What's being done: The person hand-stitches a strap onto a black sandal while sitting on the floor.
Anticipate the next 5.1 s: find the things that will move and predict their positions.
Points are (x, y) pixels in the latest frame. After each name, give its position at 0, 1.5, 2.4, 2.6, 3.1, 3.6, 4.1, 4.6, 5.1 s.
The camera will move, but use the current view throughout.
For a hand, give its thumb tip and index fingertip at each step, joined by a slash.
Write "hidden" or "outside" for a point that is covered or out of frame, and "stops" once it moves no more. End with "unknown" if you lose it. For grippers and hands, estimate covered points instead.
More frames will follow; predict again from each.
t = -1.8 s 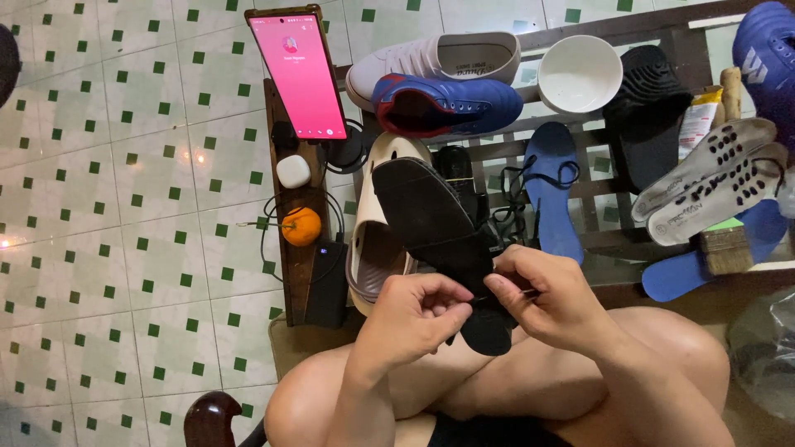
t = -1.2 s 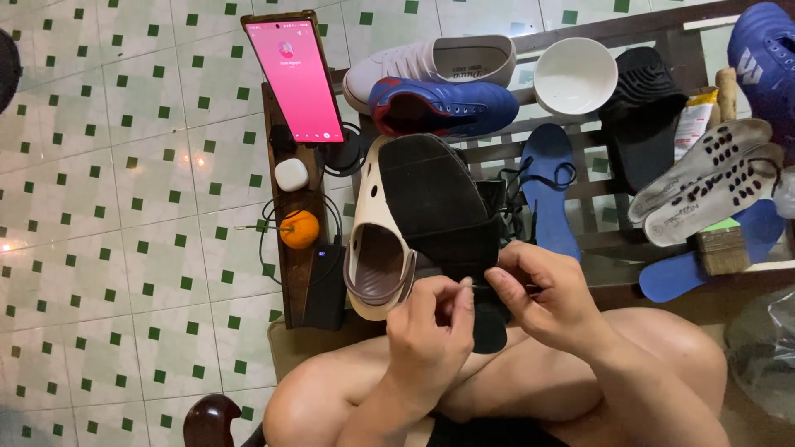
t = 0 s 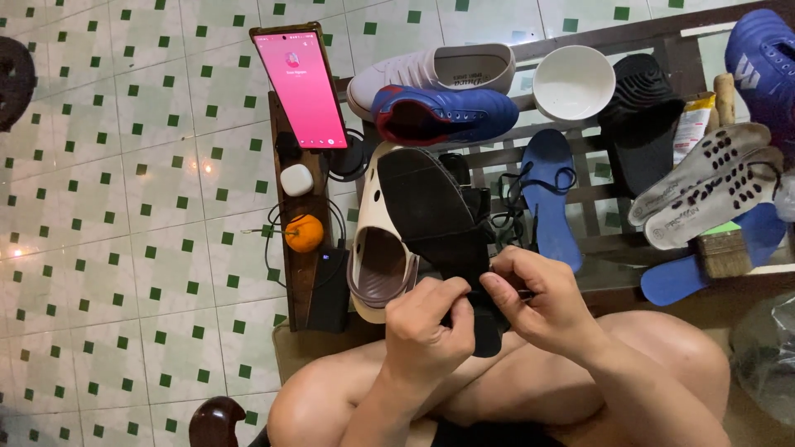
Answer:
black sandal with thin strap: (446, 242) (475, 221) (447, 246) (446, 258) (440, 272) (437, 279) (449, 270) (450, 244) (443, 251)
left hand: (458, 297)/(467, 286) (474, 303)/(480, 263) (460, 297)/(452, 299) (449, 317)/(454, 311) (441, 324)/(447, 323) (421, 370)/(406, 360) (438, 328)/(438, 335) (439, 301)/(395, 255) (463, 303)/(464, 283)
right hand: (490, 281)/(495, 286) (516, 262)/(518, 267) (492, 278)/(501, 278) (491, 287)/(499, 285) (486, 294)/(493, 290) (489, 300)/(495, 298) (497, 290)/(497, 291) (501, 278)/(501, 283) (507, 277)/(496, 279)

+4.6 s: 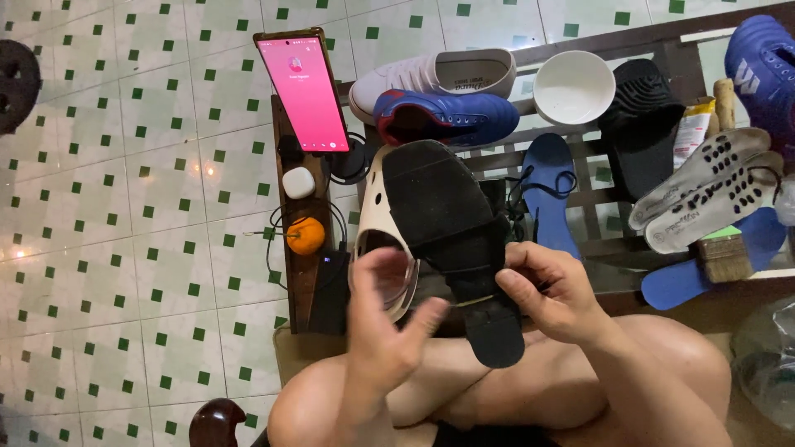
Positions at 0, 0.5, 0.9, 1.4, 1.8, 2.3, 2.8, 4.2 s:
black sandal with thin strap: (453, 245) (446, 251) (443, 250) (462, 252) (467, 247) (469, 239) (468, 246) (452, 258)
left hand: (442, 301)/(399, 255) (466, 303)/(467, 283) (464, 288)/(461, 274) (474, 286)/(464, 259) (481, 291)/(471, 257) (466, 446)/(429, 270) (479, 307)/(483, 295) (468, 317)/(482, 302)
right hand: (504, 279)/(504, 284) (510, 278)/(499, 279) (494, 285)/(495, 286) (505, 304)/(518, 307) (498, 286)/(511, 301) (506, 280)/(517, 287) (509, 288)/(518, 292) (498, 292)/(501, 288)

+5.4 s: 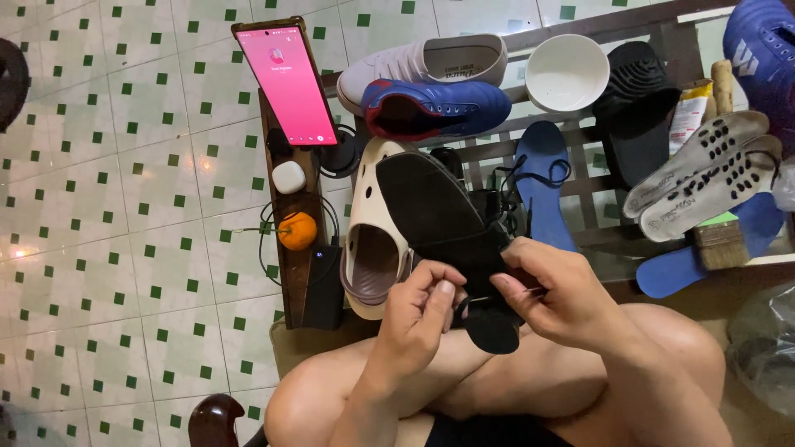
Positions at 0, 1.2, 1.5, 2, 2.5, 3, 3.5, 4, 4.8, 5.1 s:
black sandal with thin strap: (450, 245) (447, 249) (455, 236) (449, 242) (445, 243) (445, 241) (454, 232) (433, 245) (413, 239) (404, 246)
left hand: (448, 288)/(463, 284) (457, 318)/(462, 305) (451, 298)/(440, 296) (466, 302)/(464, 299) (467, 289)/(470, 262) (455, 290)/(464, 325) (338, 340)/(327, 327) (453, 293)/(450, 264) (430, 285)/(420, 270) (419, 292)/(436, 269)
right hand: (501, 283)/(508, 277) (498, 292)/(504, 286) (494, 289)/(503, 292) (496, 288)/(508, 292) (495, 284)/(508, 285) (492, 279)/(499, 277) (503, 269)/(515, 272) (483, 270)/(488, 287) (475, 306)/(462, 264) (471, 311)/(459, 267)

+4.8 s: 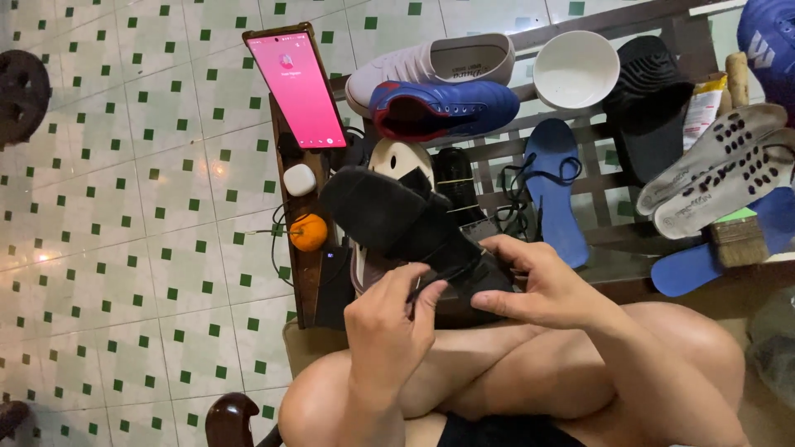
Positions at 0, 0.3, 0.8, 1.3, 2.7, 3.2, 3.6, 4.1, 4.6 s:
black sandal with thin strap: (419, 238) (410, 245) (405, 258) (402, 264) (416, 225) (413, 221) (442, 221) stops
left hand: (436, 284)/(427, 269) (426, 291)/(442, 269) (429, 277)/(428, 278) (412, 290)/(413, 292) (425, 287)/(416, 286) (443, 268)/(440, 237) (463, 274)/(454, 246) (450, 267)/(454, 242) (451, 273)/(457, 245)
right hand: (482, 305)/(469, 263) (478, 311)/(466, 266) (475, 317)/(463, 272) (478, 323)/(463, 274) (475, 299)/(471, 230) (484, 272)/(473, 262) (490, 261)/(499, 267) (495, 261)/(513, 272) (499, 261)/(497, 265)

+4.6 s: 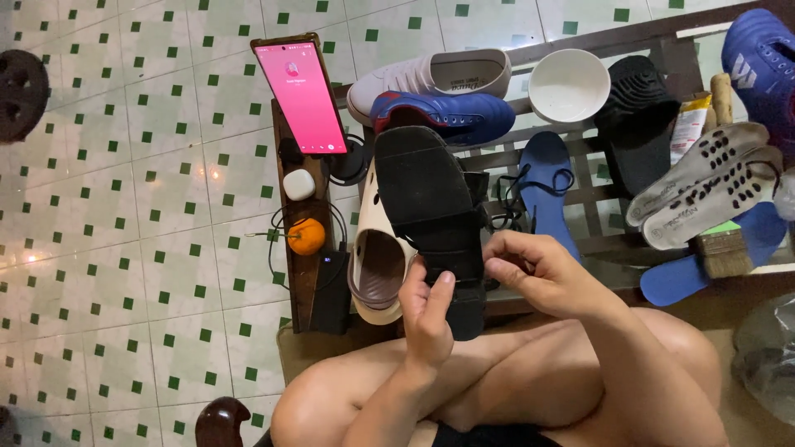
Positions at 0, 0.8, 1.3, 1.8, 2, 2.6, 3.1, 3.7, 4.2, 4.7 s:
black sandal with thin strap: (435, 226) (443, 228) (424, 220) (402, 247) (405, 243) (408, 246) (412, 235) (415, 229) (421, 230) (423, 226)
left hand: (447, 279)/(453, 252) (457, 285)/(458, 253) (449, 265)/(433, 255) (408, 273)/(415, 285) (419, 290)/(414, 277) (442, 297)/(456, 271) (427, 287)/(442, 266) (422, 291)/(441, 266) (434, 282)/(436, 272) (432, 299)/(436, 289)
right hand: (495, 268)/(492, 273) (484, 270)/(493, 268) (455, 306)/(464, 291) (460, 314)/(463, 296) (460, 310)/(461, 290) (459, 317)/(468, 295) (464, 311)/(456, 278) (470, 310)/(456, 265) (473, 313)/(458, 266) (470, 310)/(461, 257)

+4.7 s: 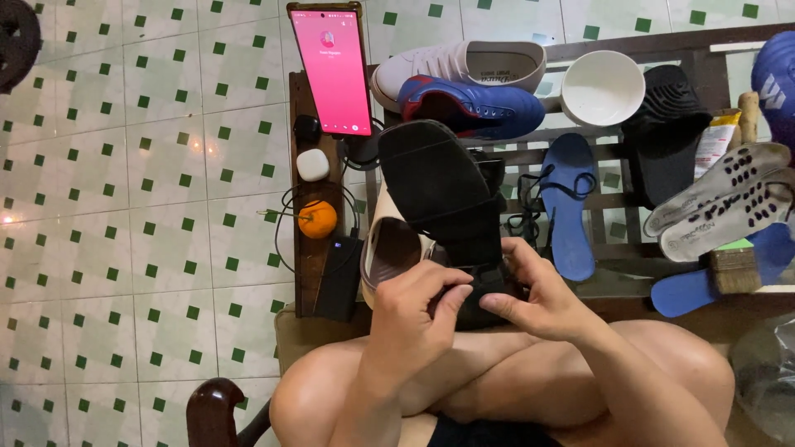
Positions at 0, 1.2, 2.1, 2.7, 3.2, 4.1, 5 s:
black sandal with thin strap: (451, 216) (452, 218) (449, 223) (441, 229) (443, 226) (441, 223) (431, 229)
left hand: (461, 291)/(468, 281) (452, 278)/(458, 274) (479, 288)/(469, 297) (470, 285)/(457, 300) (474, 286)/(465, 294) (468, 281)/(451, 292) (465, 262)/(447, 277)
right hand: (489, 305)/(483, 252) (488, 318)/(484, 253) (494, 315)/(487, 254) (482, 321)/(476, 256) (489, 314)/(480, 251) (491, 315)/(482, 253) (509, 329)/(507, 238)

